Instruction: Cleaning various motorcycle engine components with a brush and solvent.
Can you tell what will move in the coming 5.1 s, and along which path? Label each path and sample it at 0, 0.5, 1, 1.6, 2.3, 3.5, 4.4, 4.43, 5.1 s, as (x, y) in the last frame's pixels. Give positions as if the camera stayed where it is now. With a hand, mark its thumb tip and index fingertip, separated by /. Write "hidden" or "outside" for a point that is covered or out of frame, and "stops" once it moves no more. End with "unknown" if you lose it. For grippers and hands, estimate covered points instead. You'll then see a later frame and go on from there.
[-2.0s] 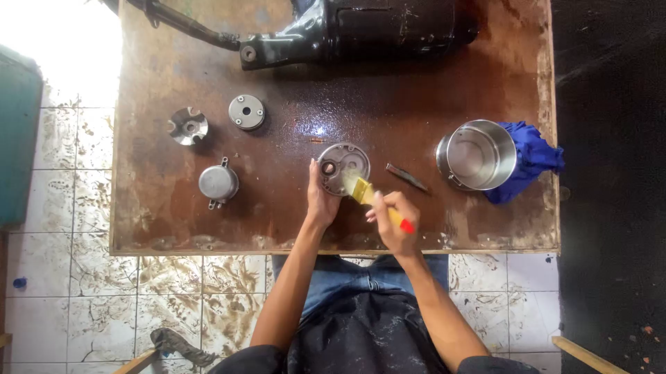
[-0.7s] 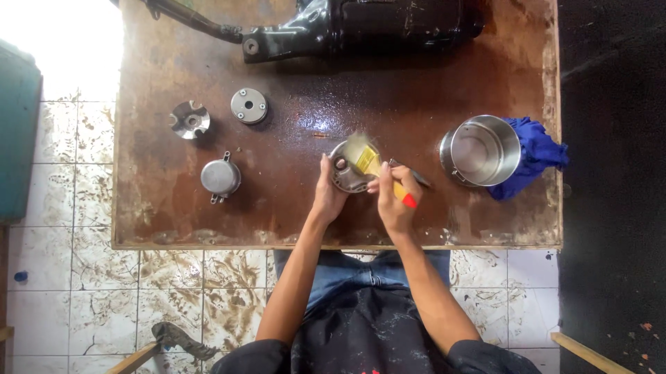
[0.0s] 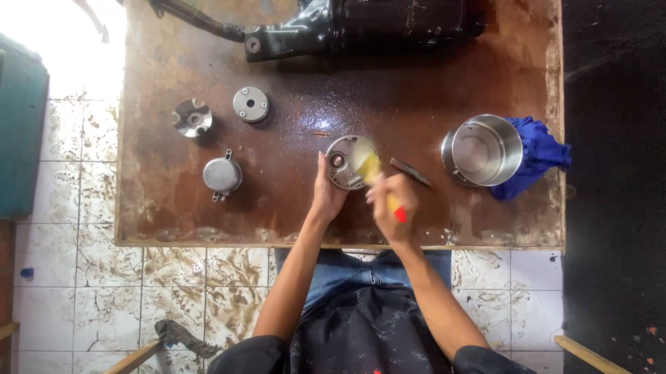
yellow paintbrush with red tip: (379, 182) (391, 181) (370, 201) (368, 194) (387, 174) (393, 184) (390, 183) (382, 191) (367, 197)
right hand: (379, 179)/(378, 190) (393, 178)/(391, 187) (369, 197)/(373, 205) (367, 191)/(369, 198) (393, 169)/(391, 177) (398, 181)/(395, 190) (391, 180)/(390, 188) (383, 186)/(383, 193) (363, 195)/(364, 202)

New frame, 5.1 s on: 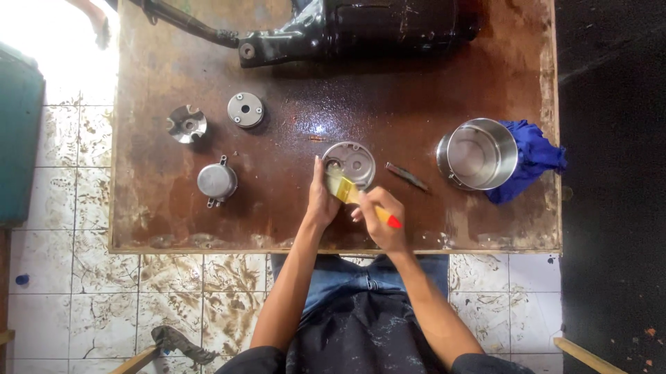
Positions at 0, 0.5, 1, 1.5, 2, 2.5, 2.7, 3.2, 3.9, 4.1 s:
yellow paintbrush with red tip: (364, 201) (381, 184) (381, 183) (363, 194) (378, 180) (390, 195) (487, 172) (474, 176) (373, 189) (380, 182)
right hand: (361, 198)/(362, 206) (384, 181)/(382, 190) (385, 177)/(385, 185) (361, 192)/(363, 198) (383, 175)/(381, 183) (395, 186)/(396, 197) (494, 166)/(488, 175) (489, 172)/(480, 180) (381, 186)/(378, 194) (370, 184)/(368, 193)

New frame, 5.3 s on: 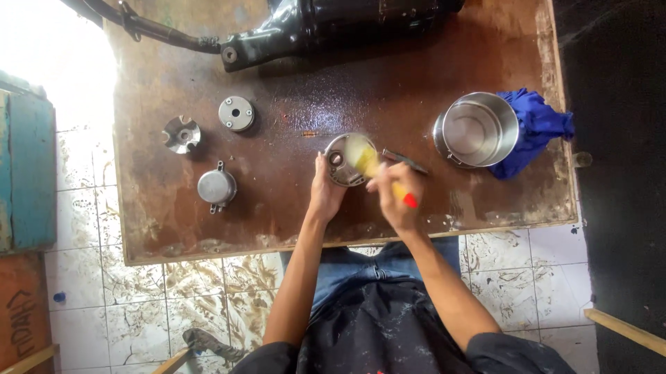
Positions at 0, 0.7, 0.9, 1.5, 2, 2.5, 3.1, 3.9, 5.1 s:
yellow paintbrush with red tip: (382, 173) (381, 166) (379, 175) (379, 175) (376, 190) (372, 181) (369, 186) (386, 164) (390, 178)
right hand: (371, 178)/(371, 185) (389, 163)/(390, 171) (370, 176)/(372, 185) (370, 178)/(373, 186) (376, 185)/(380, 191) (379, 175)/(379, 182) (378, 176)/(379, 184) (382, 166)/(382, 177) (387, 177)/(388, 185)

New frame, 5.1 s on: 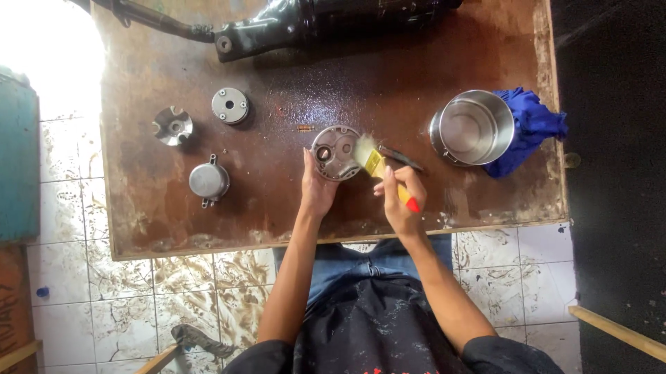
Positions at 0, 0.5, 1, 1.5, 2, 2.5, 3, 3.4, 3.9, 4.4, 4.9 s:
yellow paintbrush with red tip: (387, 176) (367, 193) (372, 172) (376, 166) (353, 184) (378, 165) (372, 177) (384, 168) (389, 172) (360, 184) (364, 175)
right hand: (384, 175)/(385, 182) (362, 190)/(366, 198) (376, 165)/(378, 175) (370, 168)/(370, 173) (353, 183)/(357, 189) (383, 162)/(382, 171) (360, 179)/(362, 190) (387, 164)/(386, 174) (379, 174)/(380, 182) (358, 180)/(363, 188) (371, 167)/(373, 177)

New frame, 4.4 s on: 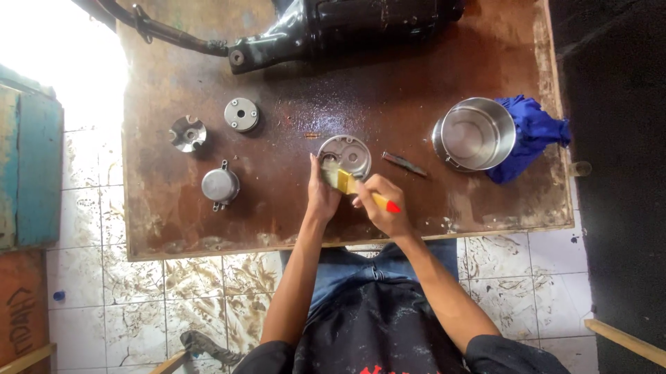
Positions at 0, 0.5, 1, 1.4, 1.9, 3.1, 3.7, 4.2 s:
round silver engine cover plate: (343, 162) (346, 163) (333, 169) (329, 159) (346, 168) (345, 166) stops
yellow paintbrush with red tip: (361, 190) (365, 180) (379, 185) (363, 192) (380, 173) (438, 159) (500, 149) (376, 178)
left hand: (310, 157)/(338, 151) (313, 158)/(339, 153) (339, 151)/(348, 132) (288, 147)/(335, 130) (322, 151)/(347, 133) (318, 152)/(339, 132) (314, 147)/(336, 129) (315, 147)/(336, 128)
right hand: (360, 186)/(364, 194) (372, 173)/(374, 183) (381, 184)/(385, 192) (370, 189)/(373, 197) (385, 170)/(385, 179) (447, 152)/(445, 162) (511, 135)/(505, 149) (384, 169)/(382, 176)

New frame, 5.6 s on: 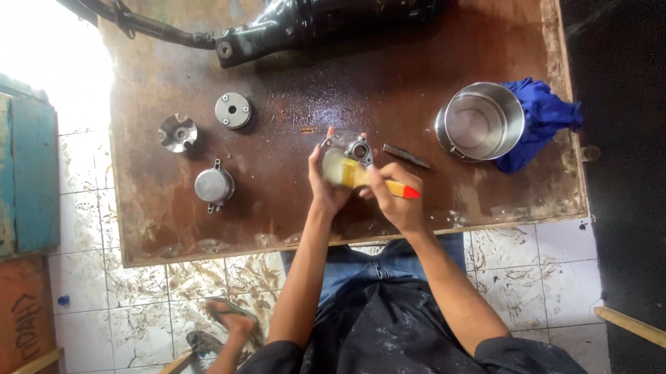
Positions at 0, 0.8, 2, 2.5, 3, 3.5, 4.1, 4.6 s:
yellow paintbrush with red tip: (370, 181) (378, 202) (389, 171) (381, 178) (374, 180) (384, 163) (377, 177) (385, 164)
left hand: (315, 147)/(335, 124) (304, 150)/(323, 125) (305, 152)/(322, 128) (308, 151)/(325, 128) (313, 149)/(330, 125) (322, 150)/(339, 129) stops
right hand: (372, 170)/(373, 180) (381, 194)/(381, 201) (389, 170)/(390, 180) (386, 176)/(388, 186) (377, 177)/(380, 188) (378, 168)/(382, 178) (377, 172)/(380, 180) (380, 167)/(385, 177)

